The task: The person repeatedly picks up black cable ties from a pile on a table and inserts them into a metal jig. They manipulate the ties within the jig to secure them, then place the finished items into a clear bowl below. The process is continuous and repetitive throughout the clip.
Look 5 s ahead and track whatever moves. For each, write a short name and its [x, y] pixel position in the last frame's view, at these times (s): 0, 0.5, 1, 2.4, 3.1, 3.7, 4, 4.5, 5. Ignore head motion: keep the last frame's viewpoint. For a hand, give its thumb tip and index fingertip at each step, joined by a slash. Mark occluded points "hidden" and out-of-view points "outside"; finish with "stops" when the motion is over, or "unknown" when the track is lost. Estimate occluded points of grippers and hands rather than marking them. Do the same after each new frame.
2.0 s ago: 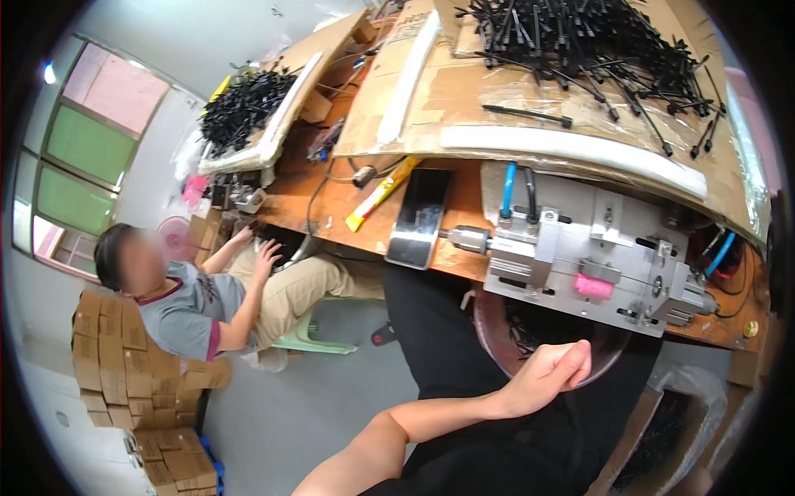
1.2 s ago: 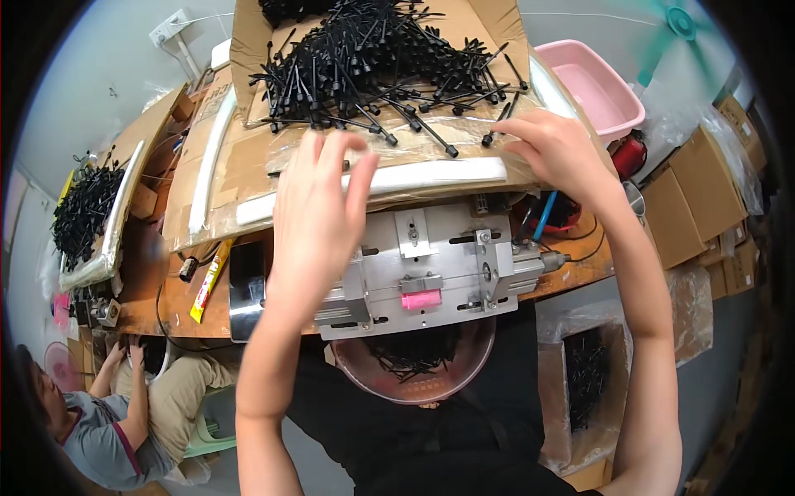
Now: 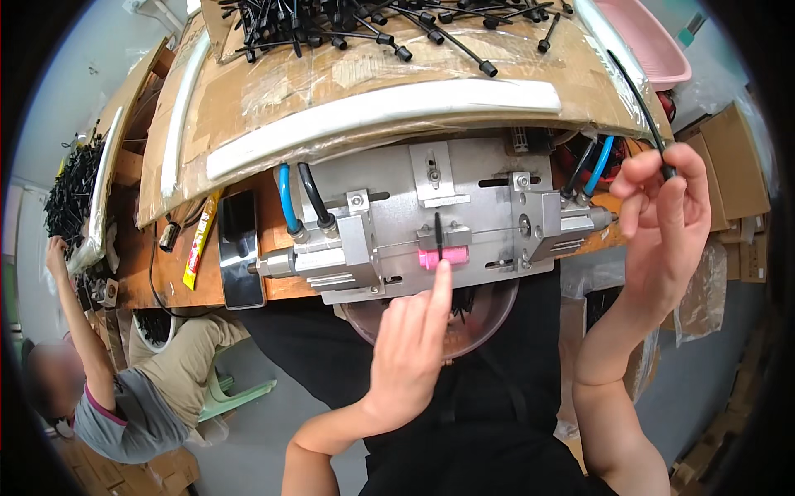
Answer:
black cable tie: [642, 112] [612, 183] [450, 251] hidden hidden hidden hidden hidden hidden
black cable tie: hidden hidden hidden [340, 103] [445, 239] [453, 246] hidden hidden hidden
black cable tie: hidden hidden hidden hidden [624, 72] [479, 247] [450, 247] [439, 248] hidden
black cable tie: hidden hidden hidden hidden hidden hidden hidden [350, 191] [446, 238]
left hand: [431, 318]/[440, 258] [442, 308]/[450, 246] [410, 341]/[405, 276] [345, 119]/[337, 101] [439, 307]/[447, 249] [415, 165]/[405, 106] [407, 60]/[383, 53] [377, 286]/[368, 215] [441, 309]/[451, 249]
right hand: [683, 179]/[661, 135] [569, 268]/[590, 243] [454, 305]/[454, 255] outside [664, 140]/[634, 92] [471, 303]/[481, 253] [451, 305]/[450, 257] [445, 128]/[445, 73] outside

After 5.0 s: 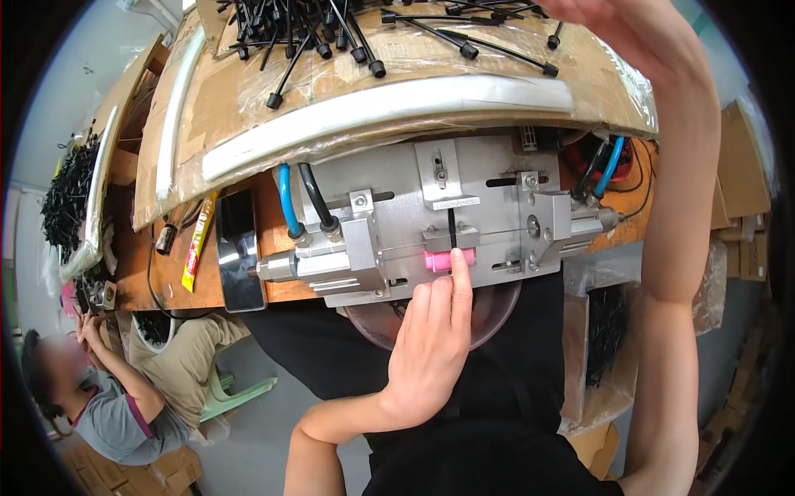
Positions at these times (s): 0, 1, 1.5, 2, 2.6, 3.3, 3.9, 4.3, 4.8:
black cable tie: [360, 37] [391, 147] [453, 240] hidden hidden hidden hidden hidden hidden
black cable tie: hidden hidden hidden hidden [439, 244] [456, 247] hidden hidden hidden
black cable tie: [435, 33] [435, 33] [435, 33] [435, 33] [472, 128] [500, 237] [447, 256] hidden hidden
black cable tie: hidden hidden hidden hidden hidden hidden [395, 220] [457, 238] [453, 274]
black cable tie: [499, 50] [499, 50] [499, 50] [499, 50] [499, 50] [499, 50] [499, 50] [553, 37] [468, 258]
left hand: [447, 311]/[459, 250] [404, 243]/[408, 193] [455, 307]/[459, 252] [370, 50]/[363, 33] [432, 317]/[440, 258] [345, 176]/[348, 119] [416, 310]/[402, 251] [463, 307]/[460, 249] [358, 49]/[356, 25]
right hand: outside [470, 170]/[467, 108] outside [462, 311]/[464, 271] [422, 51]/[440, 23] [490, 312]/[498, 280] [515, 184]/[522, 143] [565, 47]/[543, 43] [465, 313]/[473, 273]

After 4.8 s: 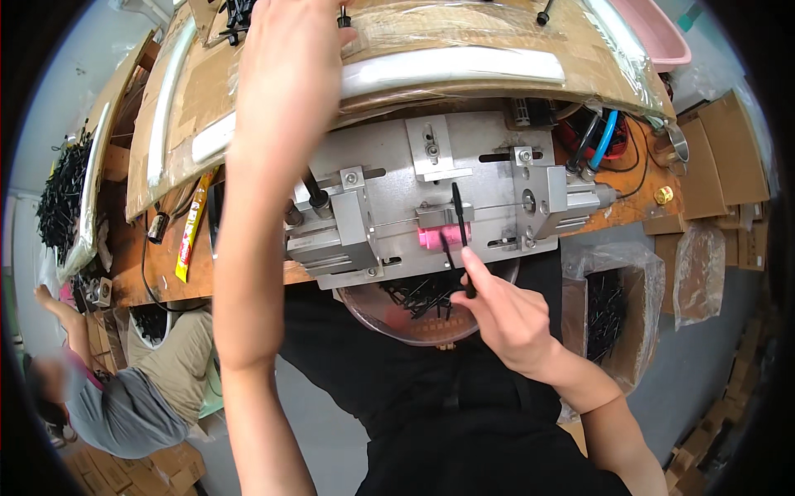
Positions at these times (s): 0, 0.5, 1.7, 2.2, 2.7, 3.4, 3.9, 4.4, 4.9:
black cable tie: [462, 236] [448, 214] hidden hidden hidden hidden hidden hidden hidden
black cable tie: hidden [371, 31] [436, 221] hidden hidden hidden hidden hidden hidden
black cable tie: hidden hidden [586, 107] [449, 231] hidden hidden hidden hidden hidden
black cable tie: hidden [383, 22] [333, 39] [382, 16] [442, 219] [454, 244] hidden hidden hidden
black cable tie: hidden hidden hidden hidden hidden hidden [366, 38] [425, 221] [438, 223]
black cable tie: hidden hidden hidden hidden hidden hidden outside [488, 49] [571, 136]
left hand: [348, 30]/[346, 8] [361, 80]/[367, 62] [433, 296]/[441, 235] [365, 54]/[370, 42] [452, 291]/[449, 233] outside [322, 80]/[327, 56] [421, 300]/[429, 246] [438, 289]/[450, 219]
right hand: [461, 292]/[468, 249] [471, 278]/[452, 230] [564, 229]/[575, 164] [449, 287]/[451, 234] [480, 295]/[493, 232] [561, 16]/outside [419, 3]/outside unknown

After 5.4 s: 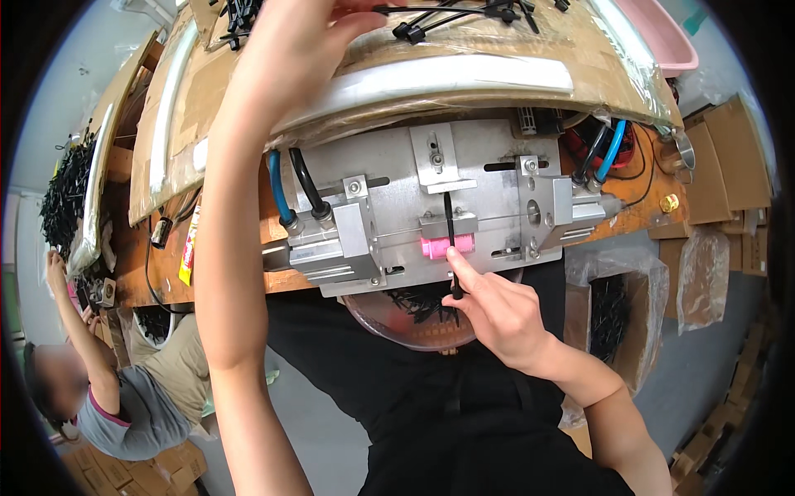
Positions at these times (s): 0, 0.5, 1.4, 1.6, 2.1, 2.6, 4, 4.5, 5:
black cable tie: [429, 9] [445, 240] hidden hidden hidden hidden hidden hidden hidden
black cable tie: hidden hidden hidden [418, 62] [450, 225] [454, 269] hidden hidden hidden
black cable tie: hidden hidden hidden hidden hidden hidden [448, 225] [447, 243] hidden
left hand: [376, 21]/[395, 2] [451, 312]/[455, 257] [402, 60]/[418, 32] [387, 157]/[424, 81] [443, 299]/[452, 238] outside [446, 292]/[452, 237] [351, 92]/[368, 45] outside
right hand: [450, 298]/[451, 245] [415, 6]/[401, 3] [449, 296]/[448, 249] [458, 305]/[464, 246] [505, 298]/[529, 230] outside outside [555, 256]/[577, 198] [443, 297]/[451, 246]

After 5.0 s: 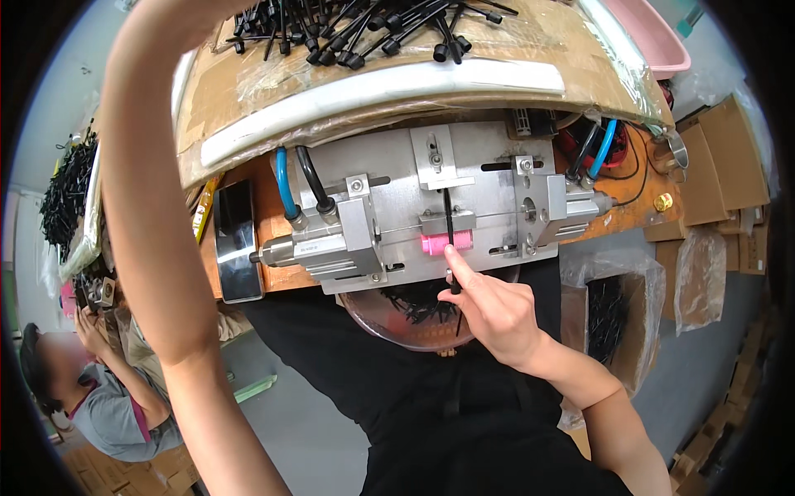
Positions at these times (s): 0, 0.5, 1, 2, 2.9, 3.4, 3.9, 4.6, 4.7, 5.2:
black cable tie: hidden [300, 52] [453, 226] hidden hidden hidden hidden hidden hidden hidden
black cable tie: hidden hidden hidden hidden [334, 55] [292, 101] [444, 227] hidden hidden hidden
black cable tie: hidden hidden hidden hidden hidden hidden [365, 51] [387, 46] [371, 50] [452, 227]
left hand: outside [288, 104]/[281, 27] [443, 297]/[462, 235] [315, 98]/[332, 56] [289, 108]/[314, 71] [309, 190]/[295, 101] [439, 293]/[449, 235] [324, 80]/[341, 66] [312, 92]/[335, 69] [447, 298]/[454, 247]
right hand: [442, 293]/[449, 242] [496, 2]/outside unknown

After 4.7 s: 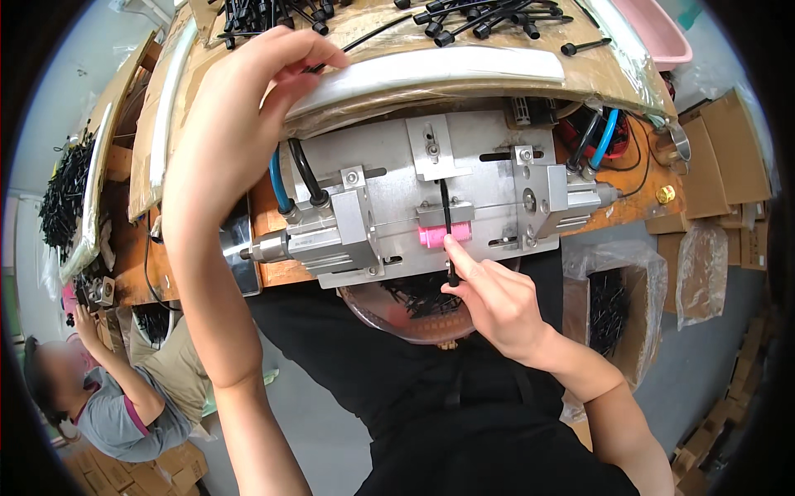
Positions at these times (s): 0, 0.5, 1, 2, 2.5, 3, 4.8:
black cable tie: [366, 37] [454, 220] [448, 213] hidden hidden hidden hidden
black cable tie: [586, 46] [571, 39] [576, 45] hidden hidden hidden hidden
black cable tie: hidden hidden hidden [667, 17] [522, 204] [453, 227] hidden
left hand: [306, 82]/[330, 58] [449, 293]/[456, 241] [449, 273]/[457, 213] [425, 294]/[440, 239] [422, 230]/[446, 171] [349, 30]/[371, 13] [370, 240]/[397, 178]
right hand: [454, 289]/[446, 237] [580, 25]/[570, 11] [570, 51]/[559, 37] [694, 38]/[668, 15] [512, 271]/[519, 225] [464, 289]/[450, 236] [532, 14]/[537, 7]

